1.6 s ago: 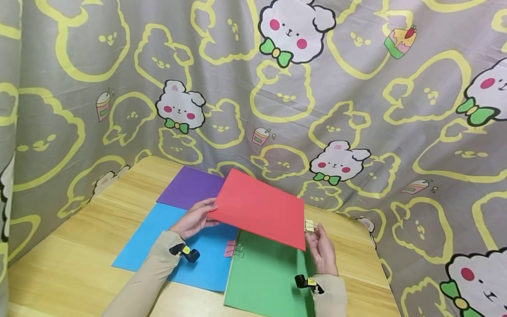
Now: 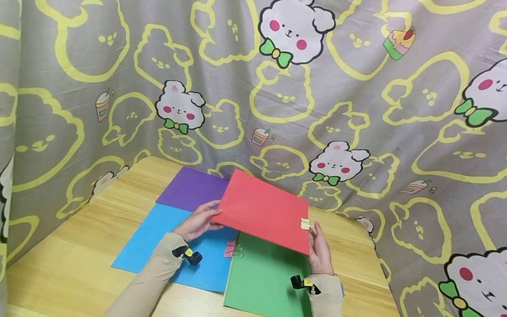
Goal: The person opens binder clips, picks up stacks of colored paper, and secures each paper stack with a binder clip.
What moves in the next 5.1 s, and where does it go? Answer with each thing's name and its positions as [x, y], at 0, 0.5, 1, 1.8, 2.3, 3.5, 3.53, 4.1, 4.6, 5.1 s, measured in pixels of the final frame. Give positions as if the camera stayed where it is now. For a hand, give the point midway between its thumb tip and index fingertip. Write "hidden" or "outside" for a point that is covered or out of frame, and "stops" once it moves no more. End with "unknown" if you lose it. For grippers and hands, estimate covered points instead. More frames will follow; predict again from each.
red paper stack: [264, 210] [263, 210] [262, 210] [262, 210] [263, 208] [282, 213] [283, 213] [290, 218] [284, 216] [282, 216]
yellow binder clip: [306, 225] [305, 224] [304, 223] [304, 222] [304, 219] [324, 214] [325, 215] [329, 217] [320, 213] [318, 215]
left hand: [223, 207] [222, 207] [220, 206] [220, 205] [220, 206] [238, 214] [239, 214] [248, 221] [244, 222] [242, 221]
right hand: [313, 225] [313, 224] [314, 224] [311, 223] [306, 222] [319, 224] [321, 224] [327, 225] [317, 221] [313, 222]

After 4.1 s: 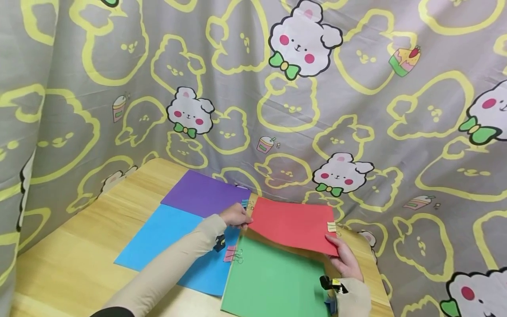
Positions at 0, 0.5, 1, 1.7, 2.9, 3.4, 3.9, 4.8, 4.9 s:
yellow binder clip: [331, 226] [322, 222] [320, 224] [319, 228] stops
green paper stack: [274, 279] [274, 279] [274, 279] [274, 279] [274, 279] [274, 279] [274, 279] [295, 295] [297, 296]
blue binder clip: [330, 306] [330, 306] [330, 306] [330, 306] [330, 306] [330, 306] [342, 306] [357, 288] [358, 284]
left hand: [249, 226] [246, 227] [244, 226] [241, 225] [251, 222] [251, 256] [250, 262] [256, 264] [259, 264]
right hand: [328, 235] [319, 230] [314, 231] [315, 236] [338, 237] [338, 278] [342, 289] [360, 274] [363, 271]

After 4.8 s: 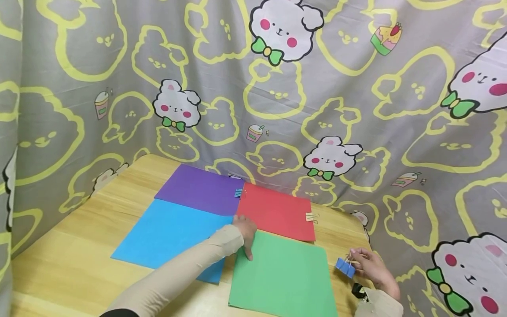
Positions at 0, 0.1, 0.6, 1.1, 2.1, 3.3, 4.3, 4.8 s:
green paper stack: [283, 276] [284, 276] [286, 276] [284, 269] [287, 269] [269, 239] [258, 222] [255, 219]
blue binder clip: [345, 267] [346, 263] [345, 250] [344, 250] [349, 248] [355, 239] [340, 239] [336, 238]
left hand: [251, 252] [253, 251] [258, 242] [259, 238] [264, 238] [239, 212] [222, 198] [219, 196]
right hand: [351, 255] [354, 251] [365, 243] [360, 246] [363, 244] [371, 238] [347, 227] [340, 225]

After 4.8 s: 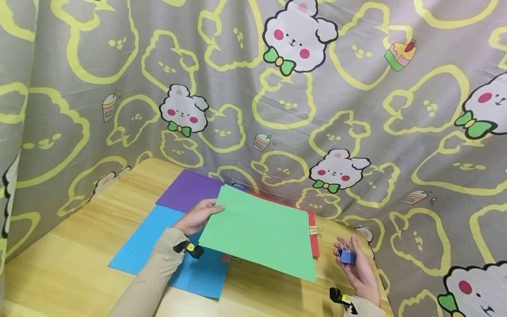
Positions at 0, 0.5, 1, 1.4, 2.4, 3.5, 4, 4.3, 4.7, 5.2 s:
blue binder clip: [347, 256] [345, 256] [337, 253] [334, 250] [324, 237] [314, 233] [314, 230] [314, 229] [308, 228] [304, 229]
right hand: [348, 240] [345, 239] [342, 240] [341, 239] [335, 230] [327, 232] [326, 230] [325, 229] [320, 228] [318, 228]

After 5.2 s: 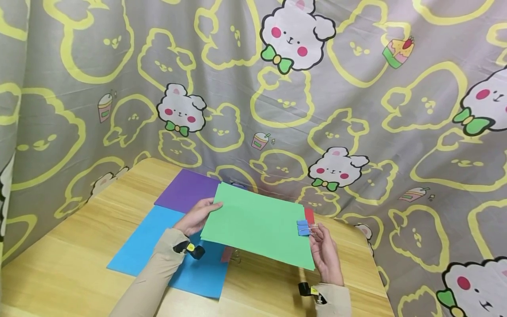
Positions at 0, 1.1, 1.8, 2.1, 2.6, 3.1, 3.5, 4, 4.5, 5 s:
right hand: [317, 227] [313, 233] [314, 230] [313, 228] [314, 230] [314, 230] [313, 230] [306, 229] [298, 231] [307, 230]

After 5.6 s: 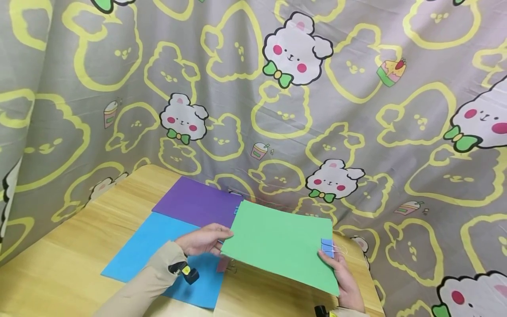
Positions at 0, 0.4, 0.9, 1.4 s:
green paper stack: [281, 245] [288, 266] [283, 288] hidden
blue binder clip: [328, 248] [337, 267] [331, 285] hidden
left hand: [231, 240] [234, 265] [228, 289] unknown
right hand: [323, 246] [330, 265] [328, 283] unknown

